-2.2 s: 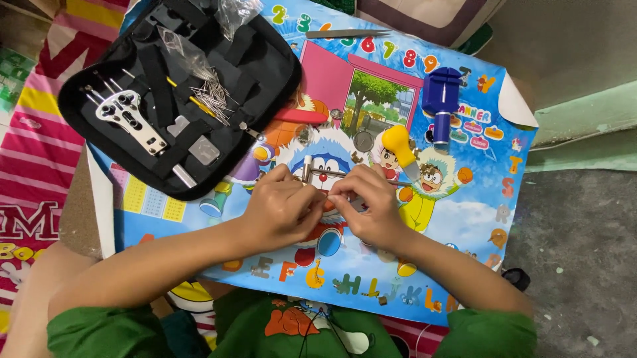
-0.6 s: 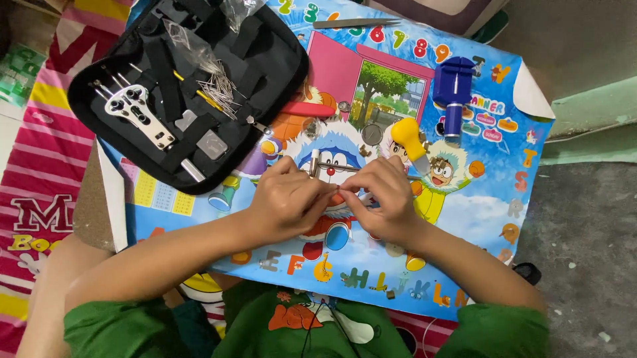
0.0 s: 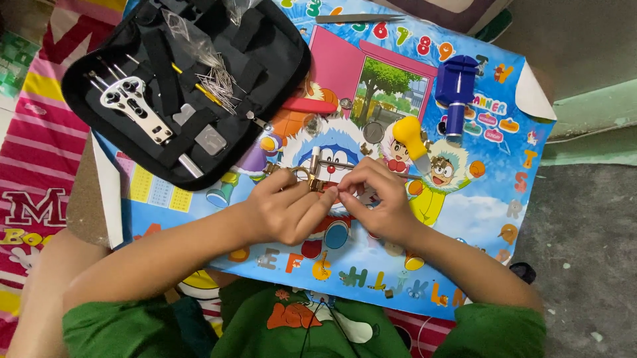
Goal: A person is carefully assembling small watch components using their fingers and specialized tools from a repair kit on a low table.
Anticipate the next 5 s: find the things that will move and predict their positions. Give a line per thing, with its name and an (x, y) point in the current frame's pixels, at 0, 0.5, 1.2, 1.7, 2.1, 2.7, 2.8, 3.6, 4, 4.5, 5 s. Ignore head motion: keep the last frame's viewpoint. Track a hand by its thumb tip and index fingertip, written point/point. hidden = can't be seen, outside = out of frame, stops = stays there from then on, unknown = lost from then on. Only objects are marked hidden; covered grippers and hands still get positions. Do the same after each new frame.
right hand: (338, 191)/(337, 189) (340, 191)/(336, 192) (341, 211)/(345, 206) (337, 202)/(338, 200) (341, 199)/(340, 202) (341, 197)/(339, 200) (341, 196)/(338, 200) (338, 201)/(342, 188) (337, 197)/(339, 175) (344, 188)/(341, 186) (339, 188)/(335, 183)

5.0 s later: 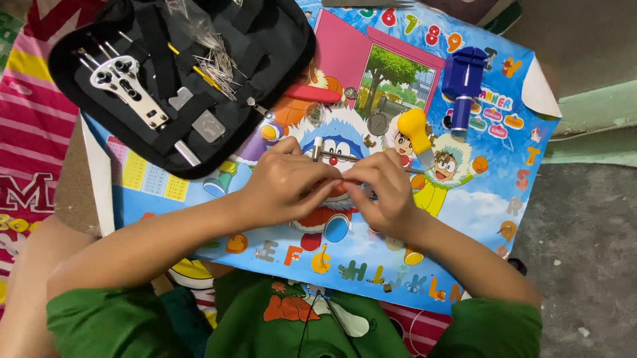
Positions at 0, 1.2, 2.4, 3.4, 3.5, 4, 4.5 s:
gold metal watch band: hidden (307, 176) (310, 154) (294, 154) (303, 148) (292, 160) (298, 181)
small gold watch link piece: hidden (281, 221) (281, 221) hidden hidden (321, 197) (327, 191)
left hand: (337, 180)/(343, 176) (313, 196)/(305, 158) (317, 153)/(309, 148) (308, 133)/(327, 130) (316, 145)/(330, 135) (326, 173)/(331, 163) (321, 201)/(323, 190)
right hand: (345, 179)/(341, 174) (343, 189)/(345, 188) (310, 231)/(304, 226) (258, 252)/(262, 251) (267, 261)/(266, 256) (325, 211)/(319, 213) (323, 212)/(324, 208)

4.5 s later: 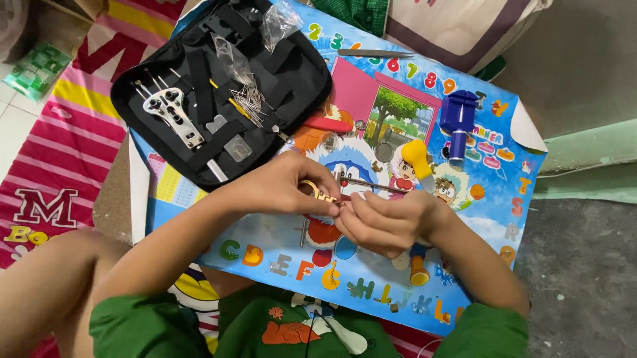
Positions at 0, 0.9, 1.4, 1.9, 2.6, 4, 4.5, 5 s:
gold metal watch band: (317, 192) (330, 179) (332, 176) (327, 172) (326, 174) (325, 164) (318, 161) (315, 161)
small gold watch link piece: (341, 203) (345, 181) (343, 176) (341, 175) hidden hidden hidden hidden
left hand: (337, 210)/(338, 201) (342, 185)/(341, 174) (334, 174)/(343, 171) (333, 177)/(338, 166) (336, 178)/(340, 176) (334, 166)/(337, 162) (337, 165)/(338, 159) (337, 162)/(338, 157)
right hand: (337, 221)/(338, 218) (349, 181)/(349, 180) (350, 179)/(342, 173) (349, 177)/(339, 171) (348, 177)/(338, 169) (343, 204)/(353, 204) (350, 198)/(349, 194) (348, 192)/(347, 196)

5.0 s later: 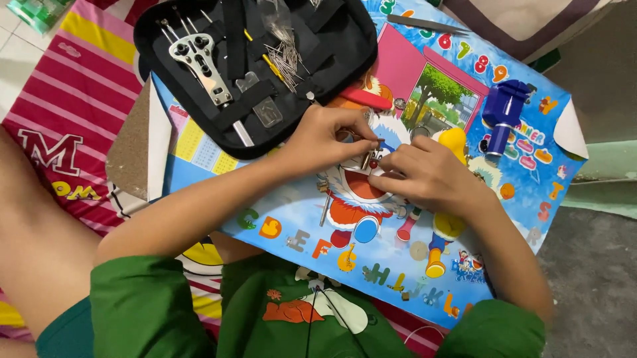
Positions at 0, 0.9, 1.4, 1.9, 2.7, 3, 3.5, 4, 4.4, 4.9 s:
gold metal watch band: (350, 138) (353, 145) (352, 143) (356, 147) (376, 169) (376, 169) (373, 170) (367, 166) (362, 165) (360, 169)
left hand: (374, 142)/(376, 137) (371, 150)/(376, 145) (372, 147)/(377, 142) (372, 148)/(376, 147) (376, 173)/(365, 171) (375, 172)/(366, 172) (379, 170)/(361, 174) (376, 167)/(356, 170) (377, 166)/(352, 165) (374, 164)/(349, 168)
right hand: (378, 175)/(377, 180) (374, 182)/(371, 175) (378, 187)/(372, 184) (377, 180)/(374, 180) (391, 168)/(389, 175) (393, 168)/(388, 176) (386, 169)/(383, 175) (380, 170)/(378, 169) (377, 173)/(378, 167) (380, 175)/(381, 171)

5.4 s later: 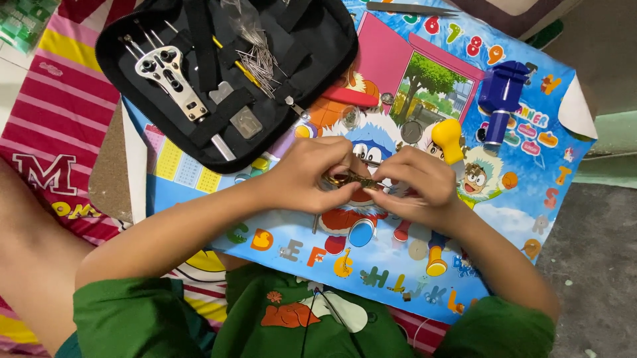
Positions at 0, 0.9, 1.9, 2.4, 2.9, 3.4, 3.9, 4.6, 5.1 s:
left hand: (360, 183)/(331, 178) (362, 193)/(336, 177) (357, 188)/(335, 171) (354, 183)/(333, 170) (354, 183)/(334, 170) (354, 184)/(335, 177) (353, 177)/(336, 174) stops
right hand: (370, 183)/(371, 178) (365, 192)/(367, 188) (362, 190)/(361, 176) (362, 182)/(362, 169) (362, 182)/(362, 171) (357, 186)/(362, 175) (363, 174)/(361, 172) stops

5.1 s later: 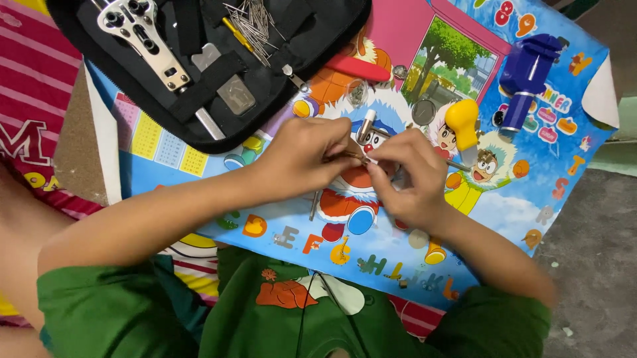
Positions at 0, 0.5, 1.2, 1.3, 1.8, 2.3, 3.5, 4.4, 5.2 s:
left hand: (356, 162)/(332, 160) (351, 154)/(338, 159) (346, 153)/(342, 156) (348, 153)/(344, 155) (347, 163)/(349, 144) (351, 159)/(347, 154) (353, 160)/(354, 156) (359, 156)/(359, 147) (354, 151)/(354, 146)
right hand: (369, 160)/(368, 154) (369, 157)/(362, 160) (362, 164)/(358, 163) (362, 163)/(359, 162) (365, 156)/(361, 154) (367, 153)/(364, 152) (367, 152)/(365, 154) (368, 149)/(371, 148) (374, 158)/(370, 144)

